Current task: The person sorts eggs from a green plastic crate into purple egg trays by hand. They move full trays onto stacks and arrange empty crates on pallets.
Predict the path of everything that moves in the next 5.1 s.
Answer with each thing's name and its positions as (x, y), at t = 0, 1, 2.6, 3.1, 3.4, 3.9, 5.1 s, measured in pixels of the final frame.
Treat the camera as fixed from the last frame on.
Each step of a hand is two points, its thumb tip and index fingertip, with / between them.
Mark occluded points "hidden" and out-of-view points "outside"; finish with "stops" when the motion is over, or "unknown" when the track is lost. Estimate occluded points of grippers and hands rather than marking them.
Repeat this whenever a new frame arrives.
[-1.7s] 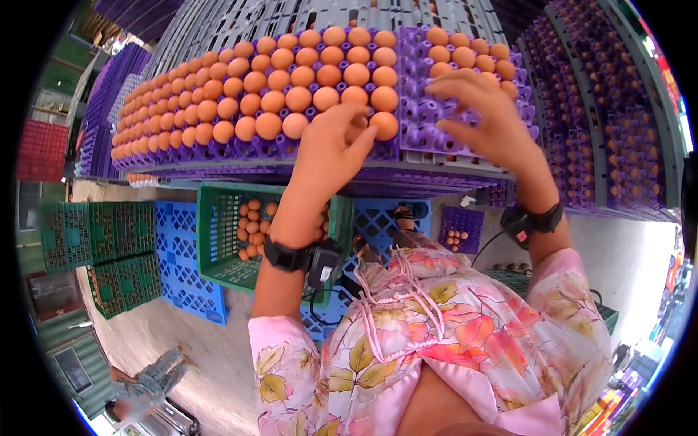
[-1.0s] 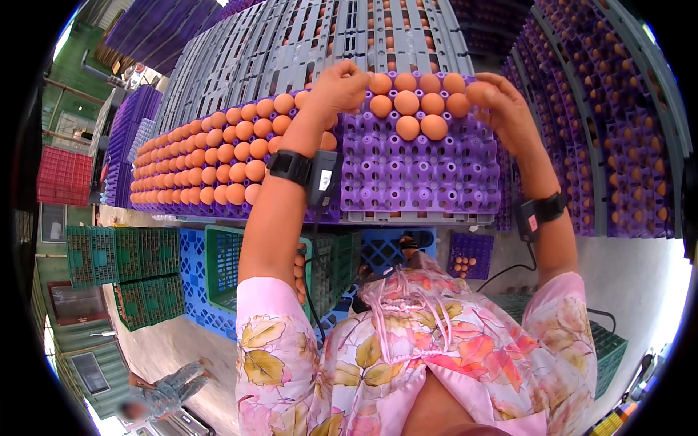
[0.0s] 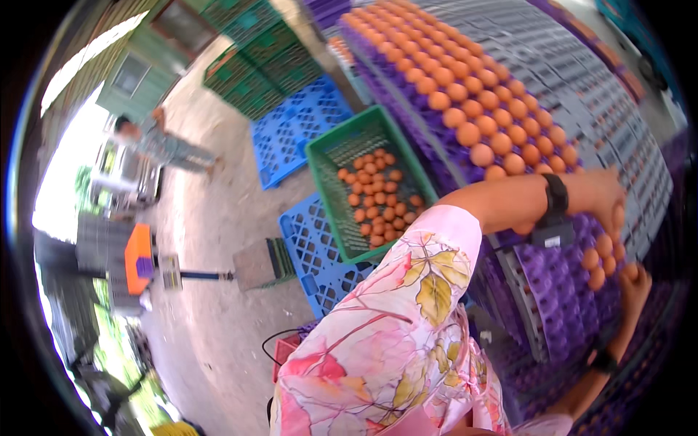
handful of brown eggs: (616, 216) (375, 220) hidden hidden hidden hidden hidden
handful of brown eggs: (631, 272) (405, 214) hidden hidden hidden hidden hidden
handful of brown eggs: (603, 246) hidden (609, 227) (550, 220) (376, 215) (374, 211) hidden
handful of brown eggs: (609, 265) hidden (620, 261) (615, 288) (396, 228) (392, 220) hidden
left hand: (610, 236)/(613, 218) (384, 232)/(388, 225) (611, 232)/(617, 225) (531, 246)/(551, 220) (379, 226)/(382, 214) (388, 205)/(390, 200) (480, 138)/(493, 132)
right hand: (633, 274)/(637, 264) (411, 226)/(408, 213) (614, 267)/(619, 256) (604, 295)/(611, 267) (393, 248)/(400, 228) (391, 229)/(395, 214) (516, 211)/(528, 197)

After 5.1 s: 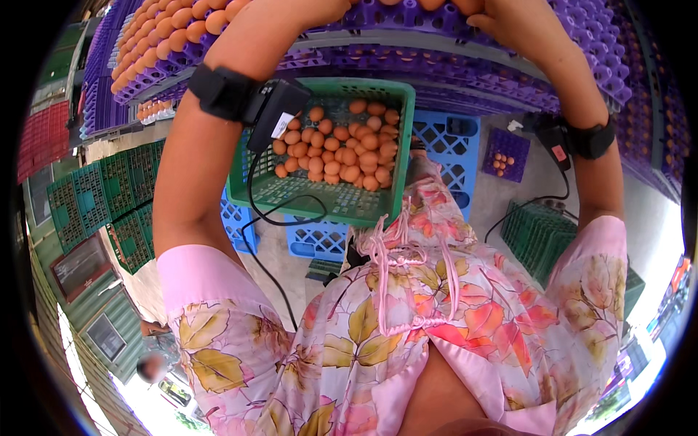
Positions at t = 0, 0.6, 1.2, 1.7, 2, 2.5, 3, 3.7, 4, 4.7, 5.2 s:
handful of brown eggs: (469, 5) (389, 99) (348, 154) hidden hidden hidden hidden hidden hidden hidden hidden
handful of brown eggs: hidden hidden hidden outside outside outside (321, 49) (296, 137) hidden hidden hidden
handful of brown eggs: hidden hidden hidden outside outside outside (410, 49) (353, 146) hidden hidden hidden
left hand: outside outside (336, 162)/(333, 151) (304, 29)/(307, 7) outside outside outside (312, 127)/(312, 109) outside outside outside
right hand: (475, 9)/outside outside (348, 162)/(350, 146) (433, 25)/outside outside outside outside (353, 147)/(350, 135) outside outside outside

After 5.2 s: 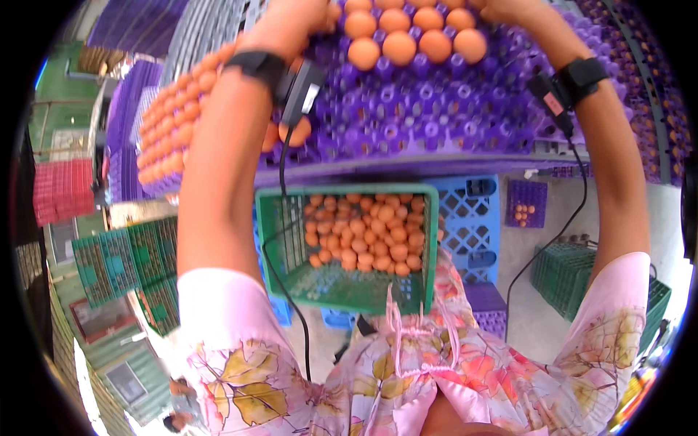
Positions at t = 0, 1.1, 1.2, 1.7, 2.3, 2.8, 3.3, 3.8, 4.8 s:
handful of brown eggs: (330, 13) (306, 216) hidden hidden hidden hidden hidden hidden hidden
handful of brown eggs: (482, 9) (377, 230) hidden hidden hidden hidden hidden hidden hidden
handful of brown eggs: (361, 25) (361, 25) (361, 25) (366, 25) (354, 6) (345, 167) (343, 258) hidden hidden
handful of brown eggs: (461, 22) (461, 22) (461, 22) (462, 24) (458, 3) (414, 162) (381, 253) hidden hidden
handful of brown eggs: (395, 22) (395, 22) (395, 22) (395, 22) (395, 22) (395, 22) (395, 22) (395, 22) outside
handful of brown eggs: (429, 20) (429, 20) (429, 20) (429, 20) (429, 20) (429, 20) (429, 20) (429, 20) outside
left hand: outside (314, 216)/(313, 202) (309, 210)/(311, 195) (379, 43)/(382, 27) (358, 10)/outside (369, 2)/outside (343, 268)/(344, 256) (380, 130)/(379, 105) (393, 2)/outside
right hand: outside (372, 235)/(365, 225) (383, 205)/(376, 195) (469, 46)/(458, 26) (468, 13)/outside (465, 10)/outside (385, 266)/(381, 254) (457, 115)/(451, 91) (440, 7)/outside

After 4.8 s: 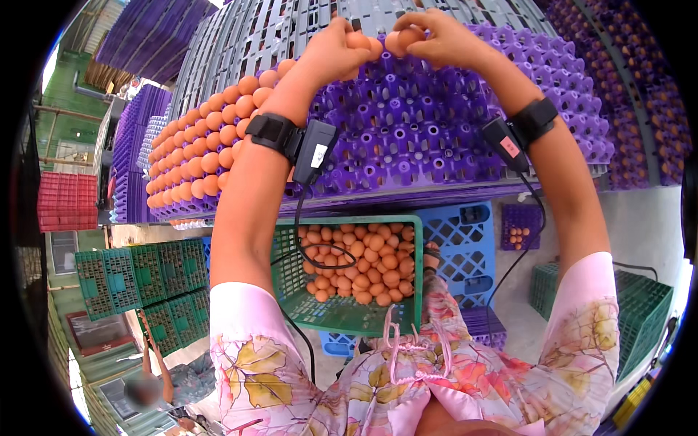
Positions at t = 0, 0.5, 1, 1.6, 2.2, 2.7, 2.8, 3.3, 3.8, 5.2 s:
handful of brown eggs: (363, 45) (334, 197) (322, 280) hidden hidden hidden hidden hidden hidden hidden
handful of brown eggs: (402, 41) (381, 200) (366, 285) hidden hidden hidden hidden hidden hidden hidden
handful of brown eggs: hidden hidden (227, 154) (231, 147) (238, 157) (264, 154) (263, 152) (297, 277) (289, 271) hidden
handful of brown eggs: hidden hidden (364, 114) (354, 105) (333, 119) (339, 123) (334, 118) (375, 245) (374, 265) hidden
left hand: (367, 51)/(357, 38) (359, 107)/(370, 86) (328, 282)/(330, 273) (208, 178)/(210, 162) (219, 183)/(211, 165) (245, 176)/(242, 159) (246, 171)/(242, 155) (291, 294)/(296, 275) (291, 275)/(294, 263) (169, 201)/(163, 184)
right hand: (409, 50)/(399, 35) (406, 61)/(411, 46) (361, 290)/(368, 278) (296, 163)/(290, 156) (272, 164)/(268, 148) (270, 167)/(254, 150) (262, 160)/(250, 145) (326, 280)/(327, 258) (331, 286)/(333, 276) (179, 193)/(171, 185)

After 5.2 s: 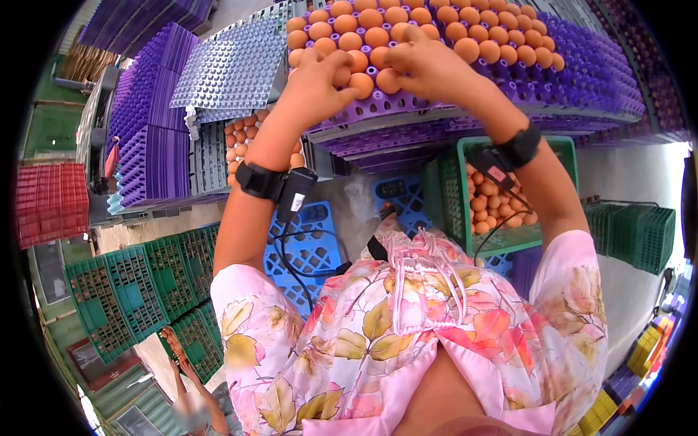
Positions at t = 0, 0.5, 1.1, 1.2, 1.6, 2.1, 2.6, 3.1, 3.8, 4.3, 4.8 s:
handful of brown eggs: (349, 80) (422, 125) (467, 209) hidden hidden hidden hidden hidden hidden hidden hidden
handful of brown eggs: (393, 76) (512, 146) (475, 223) (493, 207) hidden hidden hidden hidden hidden hidden hidden
handful of brown eggs: hidden (341, 74) (341, 74) (341, 74) (302, 78) (300, 59) (337, 53) (398, 67) (484, 188) hidden hidden
handful of brown eggs: hidden hidden hidden hidden (426, 44) (422, 45) (389, 47) (446, 62) (479, 217) hidden hidden
handful of brown eggs: hidden hidden hidden hidden hidden (302, 37) (302, 37) (302, 37) (302, 37) (302, 37) (284, 47)
left hand: (348, 94)/(349, 64) (432, 147)/(422, 114) (463, 217)/(464, 209) (482, 196)/(483, 186) (294, 95)/(295, 62) (310, 62)/(307, 52) (342, 67)/(342, 34) (389, 86)/(384, 55) (485, 195)/(486, 189) (326, 69)/(327, 50) (295, 35)/(293, 38)
right hand: (399, 76)/(387, 62) (507, 155)/(504, 131) (474, 229)/(473, 224) (485, 207)/(483, 200) (433, 48)/(424, 39) (421, 42)/(422, 37) (395, 44)/(385, 29) (462, 85)/(454, 66) (474, 228)/(472, 206) (488, 53)/(484, 37) (441, 3)/outside

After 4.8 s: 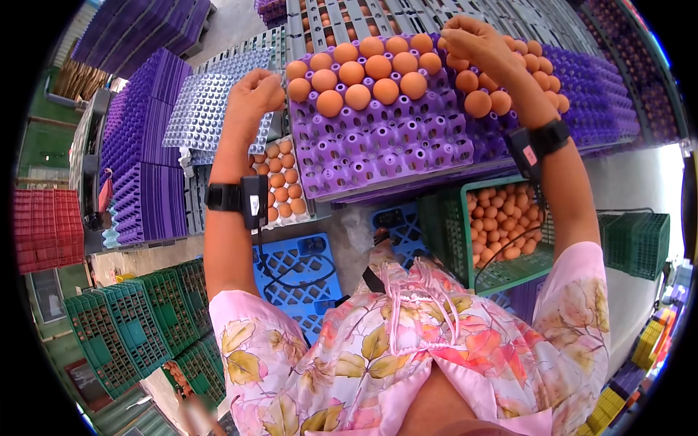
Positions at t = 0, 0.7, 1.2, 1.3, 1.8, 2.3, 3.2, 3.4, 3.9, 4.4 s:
handful of brown eggs: (275, 90) (299, 69) (455, 227) (461, 232) (446, 216) hidden hidden hidden hidden hidden
handful of brown eggs: (440, 50) (428, 41) (526, 209) (486, 229) (464, 225) hidden hidden hidden hidden hidden
handful of brown eggs: (324, 81) (324, 81) (324, 81) (324, 81) (324, 81) (284, 83) (289, 66) (273, 61) (479, 223) hidden
handful of brown eggs: (405, 63) (405, 63) (405, 63) (405, 63) (405, 63) (355, 67) (350, 34) (347, 33) (486, 248) hidden
left hand: (285, 81)/(284, 82) (296, 74)/(297, 57) (456, 249)/(470, 221) (456, 246)/(465, 229) (453, 212)/(457, 198) (294, 102)/(297, 91) (288, 68)/(284, 64) (270, 67)/(265, 53) (468, 232)/(472, 218) (475, 216)/(478, 203)
right hand: (440, 45)/(439, 39) (418, 33)/(418, 29) (522, 212)/(515, 198) (477, 235)/(480, 225) (450, 219)/(447, 205) (365, 80)/(352, 65) (345, 48)/(345, 28) (345, 57)/(352, 33) (476, 258)/(480, 242) (477, 234)/(475, 225)

